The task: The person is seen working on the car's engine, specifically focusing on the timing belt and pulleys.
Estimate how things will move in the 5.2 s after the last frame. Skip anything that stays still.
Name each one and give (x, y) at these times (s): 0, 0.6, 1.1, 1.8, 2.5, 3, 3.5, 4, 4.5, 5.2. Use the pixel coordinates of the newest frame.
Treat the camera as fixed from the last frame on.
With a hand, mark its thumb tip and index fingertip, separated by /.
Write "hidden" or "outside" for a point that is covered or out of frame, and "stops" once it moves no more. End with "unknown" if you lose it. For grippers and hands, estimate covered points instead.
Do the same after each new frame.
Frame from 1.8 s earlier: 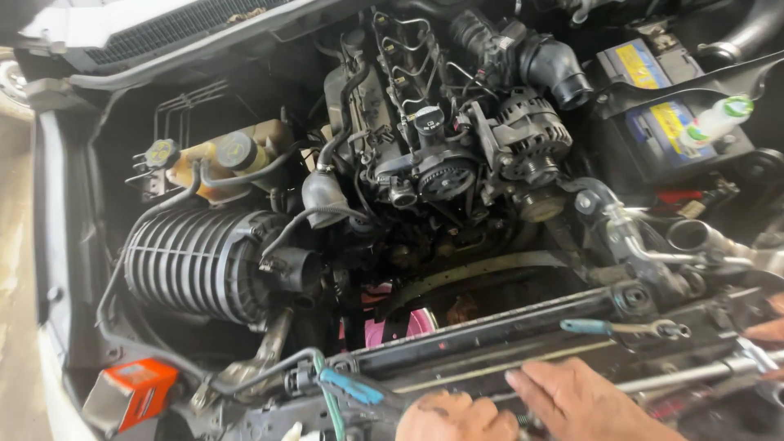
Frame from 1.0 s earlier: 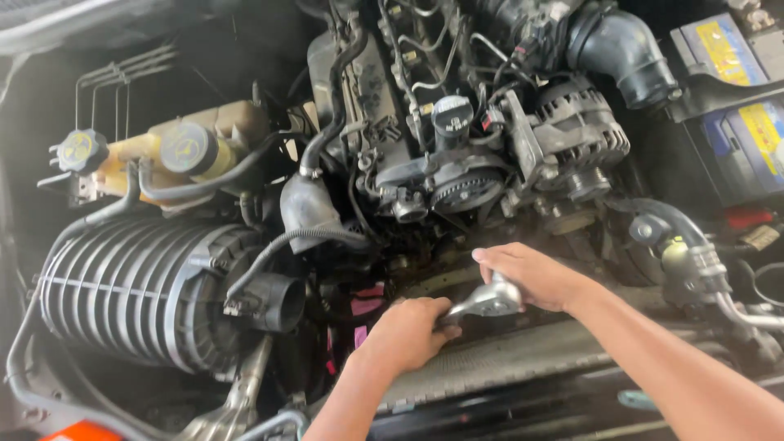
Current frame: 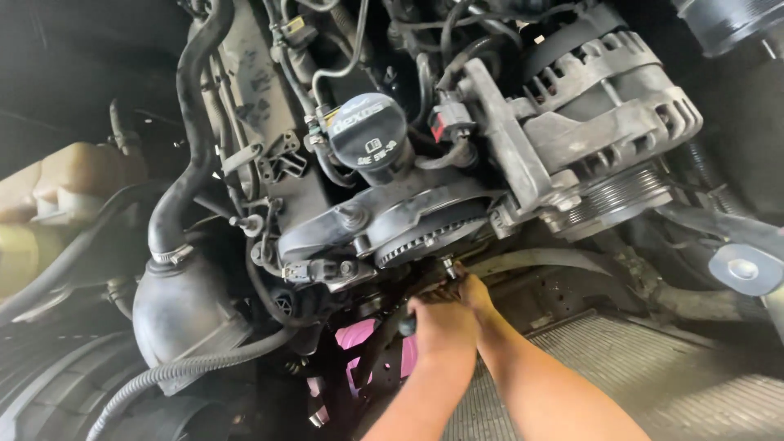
large chrome ratchet with teal grip and socket: (435, 301) (421, 309) (415, 312) (418, 310) (419, 307) (416, 310) (416, 309) (439, 297) (436, 291) (444, 297)
left hand: (454, 329)/(447, 317) (403, 325)/(409, 305) (393, 329)/(400, 303) (414, 321)/(409, 320) (425, 314)/(417, 303) (421, 317)/(413, 306) (418, 322)/(411, 299) (451, 302)/(449, 280) (439, 304)/(434, 301) (433, 323)/(437, 305)
right hand: (457, 265)/(447, 269) (459, 266)/(455, 264) (458, 263)/(446, 286) (457, 267)/(446, 269) (454, 266)/(443, 269) (457, 266)/(443, 271) (466, 264)/(456, 268) (464, 267)/(451, 266) (458, 262)/(447, 264) (462, 264)/(455, 273)

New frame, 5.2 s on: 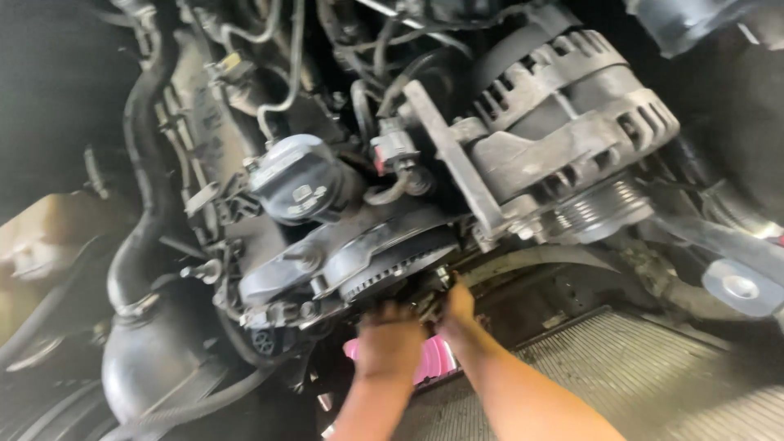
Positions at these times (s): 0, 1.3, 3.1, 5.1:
large chrome ratchet with teal grip and socket: (425, 314) (458, 295) (413, 337) (423, 302)
left hand: (409, 346)/(415, 325) (458, 339)/(451, 308) unknown
right hand: (445, 277)/(442, 285) (461, 276)/(441, 289) (463, 266)/(460, 274) (447, 250)/(435, 260)

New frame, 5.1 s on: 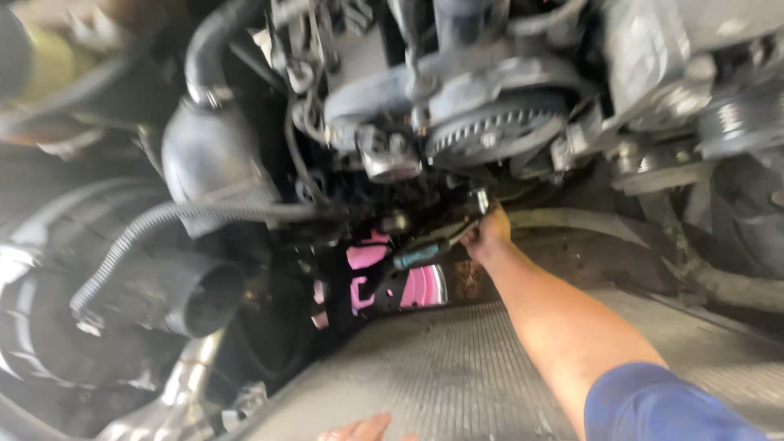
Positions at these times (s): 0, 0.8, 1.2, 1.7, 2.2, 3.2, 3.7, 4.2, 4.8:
large chrome ratchet with teal grip and socket: (446, 244) (445, 240) (431, 237) (450, 252) (485, 262) outside outside outside outside
left hand: (402, 435)/(377, 418) (401, 434)/(397, 417) (406, 425)/(402, 406) (417, 426)/(404, 406) outside/(367, 439) unknown
right hand: (488, 198)/(475, 203) (497, 192)/(477, 199) (496, 184)/(480, 198) (499, 199)/(484, 202) (490, 217)/(483, 236) unknown

